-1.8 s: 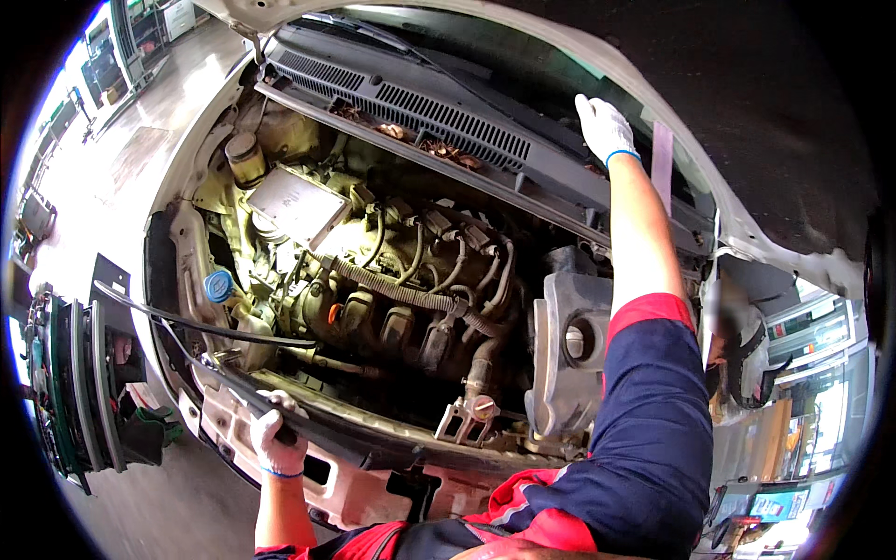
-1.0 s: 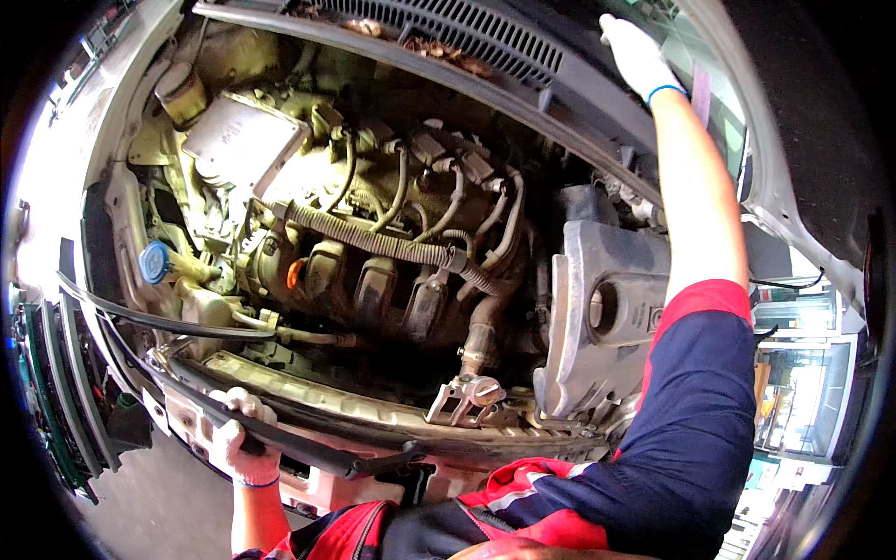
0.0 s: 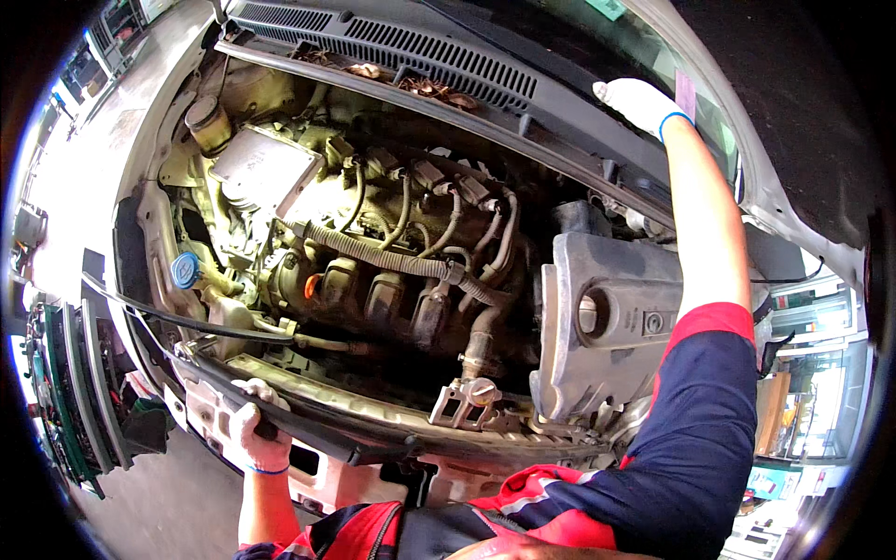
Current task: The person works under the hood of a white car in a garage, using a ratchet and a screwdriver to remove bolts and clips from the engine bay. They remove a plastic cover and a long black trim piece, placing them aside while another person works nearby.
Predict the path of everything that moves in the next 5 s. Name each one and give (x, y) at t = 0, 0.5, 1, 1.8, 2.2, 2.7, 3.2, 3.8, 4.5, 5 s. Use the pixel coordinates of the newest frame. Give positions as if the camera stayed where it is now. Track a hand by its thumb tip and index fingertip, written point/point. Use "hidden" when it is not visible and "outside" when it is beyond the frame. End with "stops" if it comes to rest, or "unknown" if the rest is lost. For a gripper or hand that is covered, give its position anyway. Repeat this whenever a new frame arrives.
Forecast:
black wiper arm with shorter blade: (196, 371) (202, 370) (201, 370) (197, 365) (198, 365) (203, 357) (220, 324) (303, 500) outside outside
black wiper arm with longer blade: (483, 31) (505, 27) (498, 35) (496, 26) (508, 14) (440, 25) (464, 158) outside outside outside
ratchet wrench with socket: (224, 392) (226, 390) (228, 391) (228, 390) (227, 389) (232, 381) (235, 378) outside outside outside
left hand: (249, 407)/(246, 384) (248, 407)/(243, 383) (250, 405)/(246, 381) (255, 404)/(252, 383) (255, 409)/(248, 379) (264, 394)/(255, 372) (271, 388)/(267, 367) outside outside outside
right hand: (585, 89)/(613, 108) (589, 87)/(614, 104) (594, 90)/(616, 108) (599, 82)/(616, 99) (624, 37)/(631, 50) (582, 97)/(601, 84) (656, 366)/(683, 355) outside outside outside

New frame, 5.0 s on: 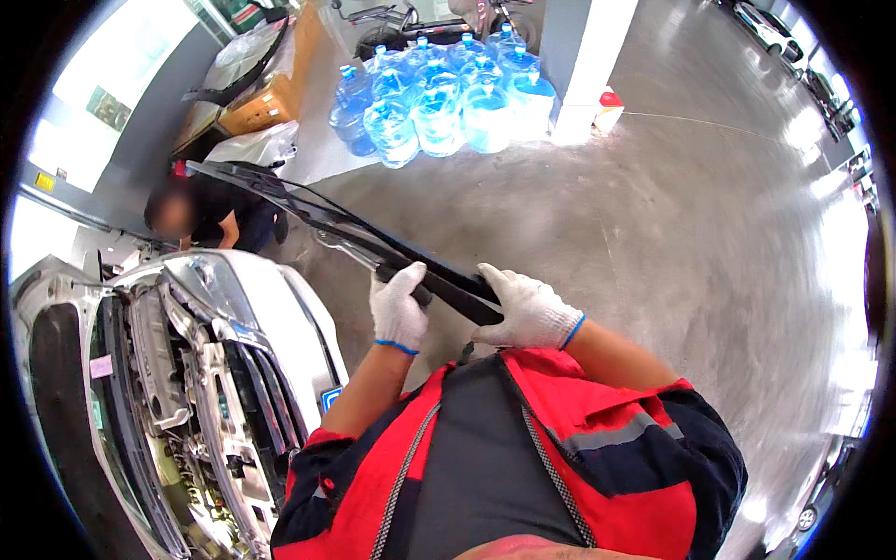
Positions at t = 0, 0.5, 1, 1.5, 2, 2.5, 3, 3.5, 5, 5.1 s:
black wiper arm with shorter blade: (357, 246) (457, 191) (471, 183) (483, 174) (515, 169) (455, 172) (455, 172) (455, 172) hidden hidden
black wiper arm with longer blade: (357, 227) (493, 141) (487, 133) (485, 146) (511, 158) (463, 149) (463, 149) (463, 149) hidden hidden
ratchet wrench with socket: (371, 266) (505, 192) (485, 180) (493, 228) (511, 225) (491, 192) (459, 151) (483, 263) (634, 497) (612, 539)
left hand: (417, 265)/(403, 254) (533, 191)/(523, 191) (500, 176)/(500, 180) (509, 223)/(505, 227) (527, 218)/(523, 221) (508, 186)/(503, 186) (485, 144)/(460, 141) (486, 221)/(453, 237) (620, 490)/(624, 490) (600, 534)/(603, 532)
right hand: (483, 335)/(486, 269) (581, 236)/(575, 211) (551, 176)/(548, 171) (529, 168)/(527, 167) (522, 161)/(522, 156) (501, 189)/(495, 195) (472, 139)/(464, 142) (479, 228)/(478, 246) outside outside

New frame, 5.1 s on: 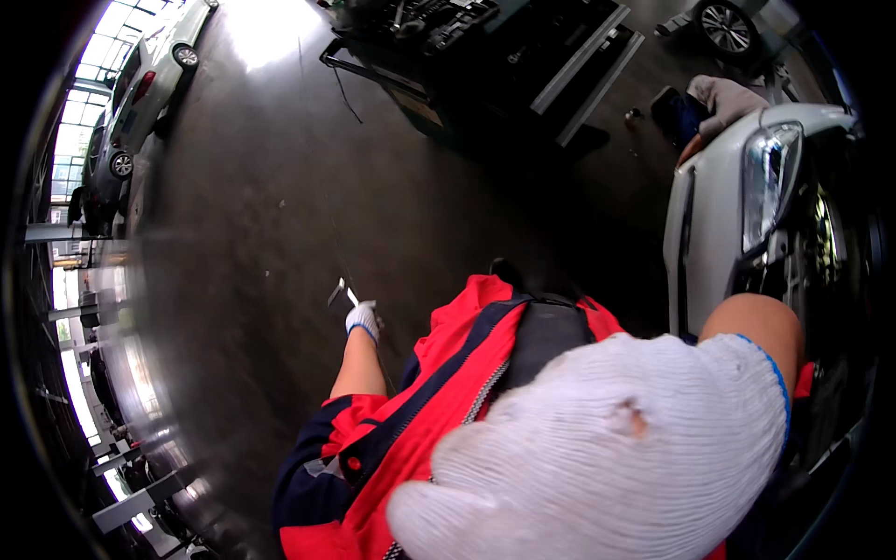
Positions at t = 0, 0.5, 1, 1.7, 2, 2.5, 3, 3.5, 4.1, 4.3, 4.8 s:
ratchet wrench with socket: (356, 302) (358, 175) (340, 159) (393, 15) (403, 9) (402, 6) (402, 6) (402, 6) hidden hidden hidden
left hand: (374, 299)/(373, 305) (377, 180)/(374, 186) (367, 166)/(364, 172) (388, 34)/(388, 38) (389, 21)/(391, 19) (398, 53)/(397, 23) (384, 3)/outside (437, 32)/(436, 24) (675, 207)/(676, 196) (695, 190)/(693, 180) (803, 154)/(803, 143)
right hand: (407, 505)/(360, 477) (463, 37)/(439, 63) (432, 22)/(425, 29) (439, 2)/(435, 3) outside/(436, 0) outside (595, 42)/(586, 38) (688, 245)/(685, 252) (699, 263)/(692, 261) (728, 272)/(720, 268) (844, 268)/(844, 270)

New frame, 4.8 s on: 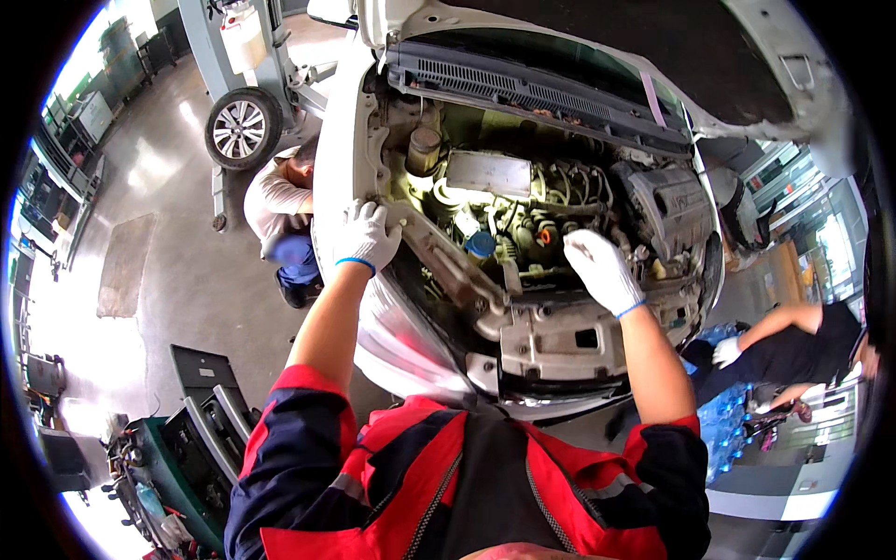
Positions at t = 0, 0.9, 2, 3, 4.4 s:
right hand: (569, 251)/(569, 242) (532, 119)/(534, 111) (444, 105)/(448, 94) (423, 80)/(420, 76) (435, 114)/(421, 119)

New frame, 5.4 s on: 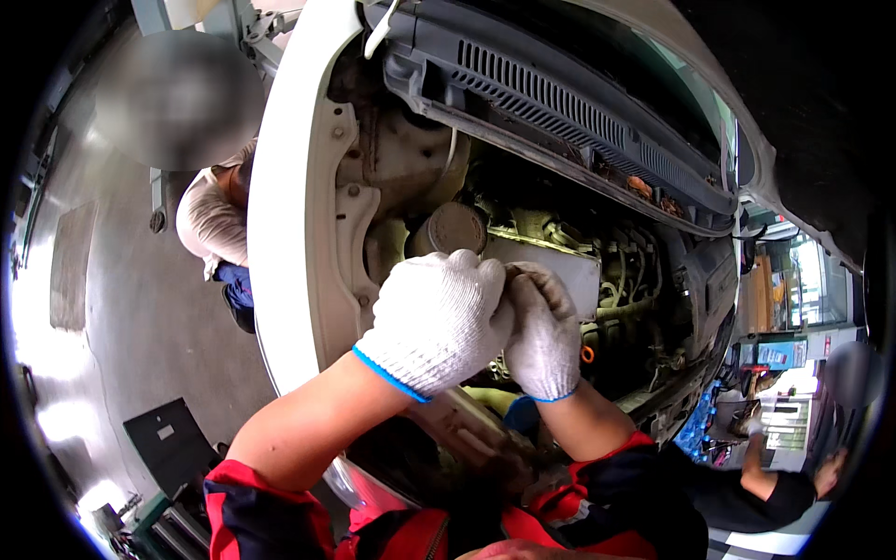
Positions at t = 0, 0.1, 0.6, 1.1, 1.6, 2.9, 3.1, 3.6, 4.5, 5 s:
left hand: (496, 298)/(480, 290) (497, 291)/(478, 289) (426, 213)/(457, 213) (328, 429)/(420, 388) outside/(325, 558) outside outside outside outside outside
right hand: (509, 281)/(500, 266) (520, 274)/(510, 262) (609, 112)/(633, 98) (579, 407)/(582, 384) (447, 511)/(430, 498) (376, 409)/(384, 395) (379, 408)/(382, 393) (296, 488)/(300, 472) outside outside

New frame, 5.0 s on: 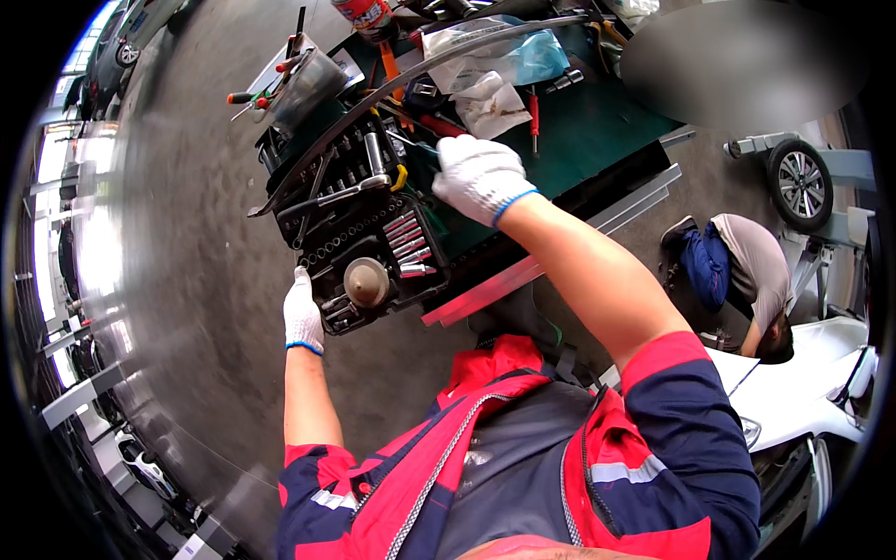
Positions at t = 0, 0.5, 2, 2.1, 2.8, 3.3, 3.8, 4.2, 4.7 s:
black socket set case: (357, 231) (366, 232) (362, 205) (367, 205) (356, 203) (356, 203) (356, 203) hidden hidden
teal-handled long screwdriver: (417, 146) (517, 177) (448, 118) (448, 118) hidden hidden hidden hidden hidden
thin black and red hand tool: (438, 172) (438, 172) (624, 312) (660, 340) (691, 466) hidden hidden hidden hidden
orange-handled screwdriver: (654, 64) (654, 64) (654, 64) (654, 64) (654, 64) (654, 64) (644, 57) (763, 206) (712, 542)
left hand: (299, 267)/(321, 265) (303, 264)/(323, 261) (306, 247)/(317, 265) (303, 241)/(310, 250) (692, 475)/(674, 458) (492, 108)/(450, 113) (637, 73)/(620, 72) (729, 199)/(725, 208) (705, 517)/(709, 513)
right hand: (451, 168)/(453, 160) (570, 226)/(574, 207) (627, 336)/(618, 290) (652, 367)/(648, 324) (674, 477)/(694, 462) (689, 433)/(699, 417) (710, 420)/(718, 406) (714, 441)/(723, 429) (702, 540)/(705, 536)

